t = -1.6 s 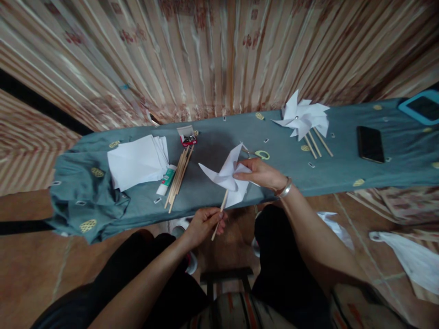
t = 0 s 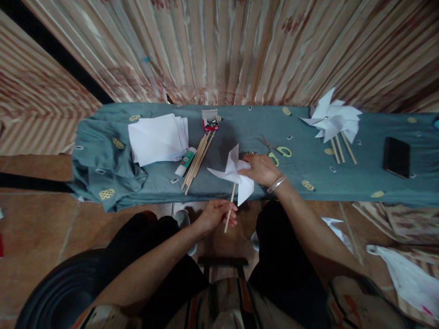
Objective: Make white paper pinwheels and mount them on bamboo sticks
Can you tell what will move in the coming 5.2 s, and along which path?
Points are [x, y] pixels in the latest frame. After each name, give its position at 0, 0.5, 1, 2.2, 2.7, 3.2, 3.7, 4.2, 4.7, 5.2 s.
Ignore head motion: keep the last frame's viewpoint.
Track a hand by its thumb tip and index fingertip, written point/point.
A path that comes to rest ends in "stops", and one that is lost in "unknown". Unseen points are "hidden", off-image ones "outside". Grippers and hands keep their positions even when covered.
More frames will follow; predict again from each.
right hand: [240, 171]/[242, 166] [240, 166]/[241, 155] [237, 174]/[246, 166] [238, 175]/[244, 163] [238, 177]/[242, 163] stops

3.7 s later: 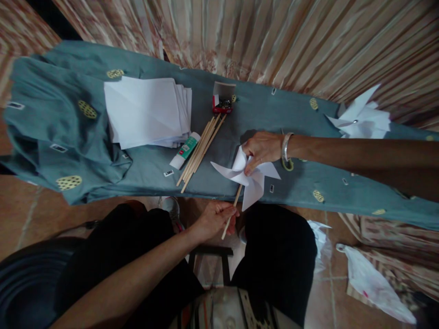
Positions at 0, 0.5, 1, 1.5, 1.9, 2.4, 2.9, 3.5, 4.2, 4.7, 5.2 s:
white paper pinwheel head: [245, 174] [244, 172] [244, 173] [245, 172] [244, 172] [243, 165] [257, 138] [305, 101] [313, 107] [311, 99] [294, 99]
bamboo stick: [235, 205] [234, 203] [235, 204] [236, 202] [235, 204] [233, 201] [246, 183] [276, 154] [283, 155] [281, 149] [270, 149]
left hand: [242, 207]/[237, 218] [241, 207]/[238, 218] [240, 207]/[238, 218] [241, 206]/[239, 217] [242, 208]/[240, 217] [241, 205]/[239, 211] [258, 188]/[249, 194] [285, 163]/[278, 167] [295, 167]/[282, 169] [285, 174]/[275, 171] [274, 174]/[266, 169]
right hand: [244, 175]/[247, 164] [245, 175]/[249, 163] [245, 174]/[249, 163] [245, 175]/[248, 163] [245, 174]/[247, 163] [243, 168]/[259, 160] [304, 140]/[296, 135] [313, 142]/[296, 142] [295, 151]/[290, 150] [294, 147]/[293, 136] [300, 140]/[296, 130]

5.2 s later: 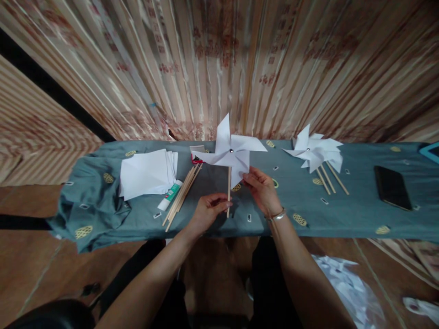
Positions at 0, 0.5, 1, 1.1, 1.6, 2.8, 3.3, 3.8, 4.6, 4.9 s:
white paper pinwheel head: [232, 152] [232, 151] [232, 152] [235, 153] [240, 158] [232, 156] [234, 157] [234, 159] [234, 160] [232, 162]
bamboo stick: [229, 185] [229, 184] [229, 189] [231, 190] [233, 194] [229, 186] [230, 187] [228, 187] [228, 185] [224, 185]
right hand: [243, 176]/[244, 168] [243, 176]/[243, 169] [258, 167]/[251, 166] [269, 161]/[263, 161] [265, 165]/[267, 160] [239, 181]/[241, 177] [231, 185]/[232, 181] [248, 174]/[245, 174] [239, 180]/[241, 175] [241, 180]/[243, 175]

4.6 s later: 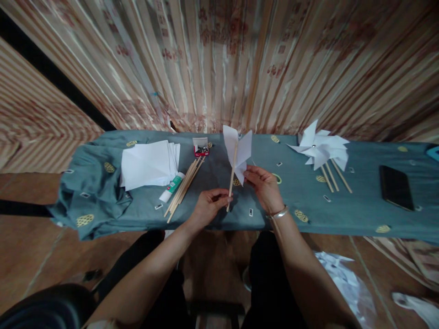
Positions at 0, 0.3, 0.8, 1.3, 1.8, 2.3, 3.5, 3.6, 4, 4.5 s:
white paper pinwheel head: [239, 153] [236, 155] [227, 178] [228, 181] [222, 181] [220, 184] [222, 183] [222, 183] [225, 181] [245, 186]
bamboo stick: [232, 178] [227, 178] [209, 179] [205, 182] [195, 181] [190, 178] [206, 174] [206, 174] [205, 175] [216, 180]
left hand: [235, 199]/[234, 196] [231, 198]/[229, 196] [217, 196]/[216, 198] [212, 199]/[212, 199] [201, 198]/[201, 197] [199, 197]/[199, 194] [215, 188]/[215, 187] [215, 188]/[215, 187] [214, 189]/[215, 184] [219, 199]/[218, 200]
right hand: [244, 173]/[245, 169] [245, 174]/[246, 169] [243, 185]/[244, 181] [239, 177]/[239, 174] [223, 181]/[229, 173] [222, 183]/[226, 169] [224, 182]/[235, 166] [224, 182]/[235, 167] [227, 180]/[236, 166] [249, 191]/[261, 165]

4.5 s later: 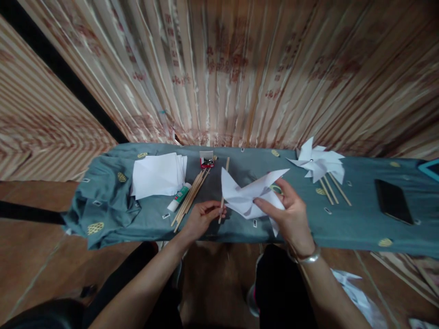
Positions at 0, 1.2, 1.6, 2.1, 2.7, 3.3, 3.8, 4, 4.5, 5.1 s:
white paper pinwheel head: [251, 196] [278, 213] [275, 217] [278, 218] [276, 217] [274, 216] [267, 194] [262, 194] [255, 194] [228, 204]
bamboo stick: [224, 191] [258, 212] [262, 210] [266, 208] [264, 209] [264, 208] [244, 213] [241, 214] [232, 217] [221, 240]
left hand: [226, 209]/[225, 210] [241, 227]/[247, 234] [239, 225]/[239, 238] [238, 224]/[238, 231] [232, 222]/[235, 231] [230, 221]/[234, 230] [232, 226]/[237, 227] [229, 228]/[235, 230] [223, 231]/[229, 233] [224, 259]/[223, 258]
right hand: [256, 201]/[265, 178] [289, 221]/[334, 194] [284, 230]/[319, 198] [290, 229]/[321, 199] [286, 227]/[317, 191] [285, 221]/[309, 192] [273, 197]/[280, 182] [268, 196]/[275, 183] [259, 196]/[267, 182] [231, 203]/[232, 190]

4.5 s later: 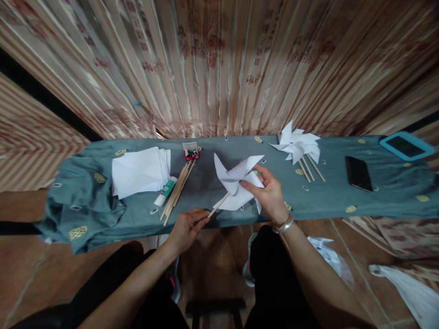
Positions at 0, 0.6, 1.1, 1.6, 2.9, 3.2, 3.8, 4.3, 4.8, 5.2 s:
white paper pinwheel head: [237, 181] [215, 193] [204, 196] [205, 195] [205, 196] [205, 196] [208, 194] [209, 198] stops
bamboo stick: [218, 205] [210, 227] [204, 231] [203, 231] [208, 229] stops
left hand: [210, 219]/[216, 220] [213, 243]/[213, 243] [210, 248]/[208, 246] [208, 246]/[208, 244] [213, 221]/[209, 234] [214, 221]/[210, 234] stops
right hand: [241, 182]/[248, 168] [217, 192]/[217, 179] [208, 196]/[206, 184] [208, 196]/[206, 184] [209, 195]/[208, 181] [209, 195]/[208, 181] [205, 193]/[210, 181] [207, 201]/[215, 188] stops

